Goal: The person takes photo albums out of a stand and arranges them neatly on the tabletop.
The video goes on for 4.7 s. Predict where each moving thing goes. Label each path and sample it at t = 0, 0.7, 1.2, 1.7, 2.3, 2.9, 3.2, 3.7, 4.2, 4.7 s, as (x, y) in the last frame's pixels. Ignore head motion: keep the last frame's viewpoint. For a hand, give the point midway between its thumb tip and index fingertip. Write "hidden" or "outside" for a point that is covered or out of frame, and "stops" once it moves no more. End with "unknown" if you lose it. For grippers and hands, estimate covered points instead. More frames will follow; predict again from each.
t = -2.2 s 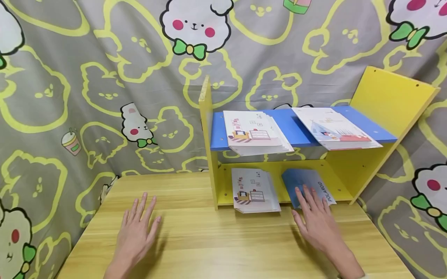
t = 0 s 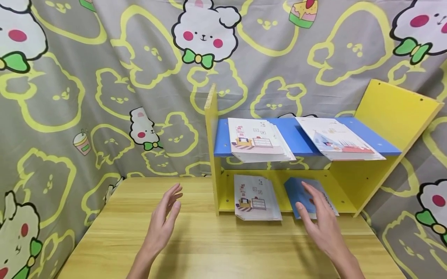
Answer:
left hand: (179, 194) (193, 188) (203, 183) (210, 175) (216, 168) (219, 164) (219, 161) (223, 155) (225, 148) (229, 144)
right hand: (300, 194) (299, 189) (300, 184) (300, 178) (300, 171) (298, 166) (297, 163) (295, 159) (292, 153) (289, 149)

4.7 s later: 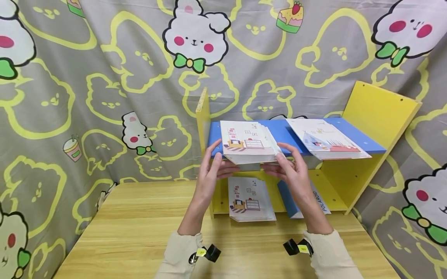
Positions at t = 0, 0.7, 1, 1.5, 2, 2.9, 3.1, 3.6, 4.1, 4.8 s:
stack of white photo albums with room illustration: (249, 141) (249, 141) (248, 140) (248, 139) (249, 140) (251, 143) (250, 144) (251, 145) (250, 149) (249, 156)
left hand: (221, 146) (222, 139) (225, 139) (226, 140) (225, 144) (225, 152) (225, 154) (225, 158) (225, 166) (223, 176)
right hand: (280, 149) (277, 144) (276, 145) (274, 146) (274, 150) (274, 157) (273, 158) (273, 163) (273, 168) (272, 177)

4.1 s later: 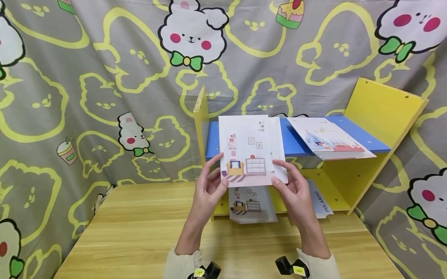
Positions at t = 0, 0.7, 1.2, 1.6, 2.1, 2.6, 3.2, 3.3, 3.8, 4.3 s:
stack of white photo albums with room illustration: (251, 150) (249, 157) (248, 160) (246, 161) (243, 162) (238, 163) (235, 166) (235, 165) (233, 167) (231, 166)
left hand: (224, 168) (223, 178) (219, 182) (217, 183) (215, 185) (212, 186) (210, 189) (210, 188) (207, 188) (205, 187)
right hand: (275, 170) (274, 179) (272, 183) (270, 185) (268, 184) (264, 186) (263, 186) (263, 185) (261, 186) (258, 187)

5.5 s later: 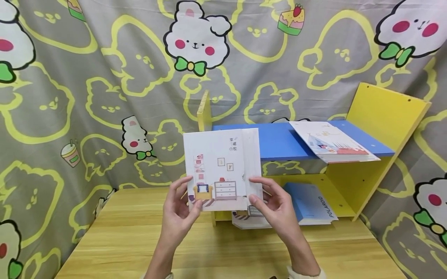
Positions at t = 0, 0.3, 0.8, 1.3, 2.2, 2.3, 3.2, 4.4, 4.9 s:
stack of white photo albums with room illustration: (223, 169) (217, 170) (210, 170) (202, 170) (182, 168) (180, 168) (163, 167) (151, 169) (145, 171)
left hand: (196, 191) (190, 191) (182, 191) (172, 190) (152, 190) (150, 190) (135, 190) (121, 190) (117, 190)
right hand: (251, 189) (246, 189) (239, 191) (230, 191) (214, 189) (212, 189) (196, 184) (180, 185) (172, 184)

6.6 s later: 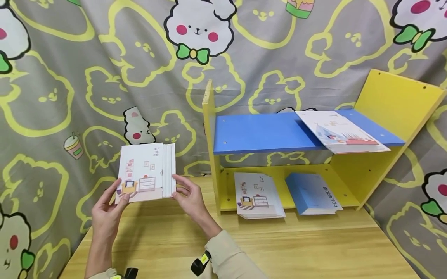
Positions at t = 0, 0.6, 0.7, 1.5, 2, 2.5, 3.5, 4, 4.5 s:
stack of white photo albums with room illustration: (147, 173) (147, 176) (147, 176) (148, 184) (147, 187) (147, 192) (147, 198) stops
left hand: (121, 189) (121, 192) (121, 193) (123, 198) (123, 200) (122, 203) (122, 207) stops
right hand: (171, 186) (170, 190) (170, 190) (169, 196) (168, 201) (165, 205) (164, 210) (162, 212) (162, 213)

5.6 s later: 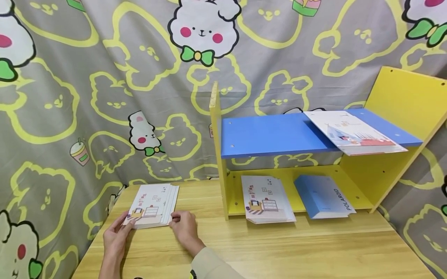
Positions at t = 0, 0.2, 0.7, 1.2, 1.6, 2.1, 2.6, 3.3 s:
left hand: (128, 218) (128, 218) (125, 219) (122, 217) (120, 217) (118, 212) (119, 209) (113, 207)
right hand: (169, 222) (170, 221) (168, 221) (170, 220) (169, 219) (170, 216) (171, 212) (179, 206)

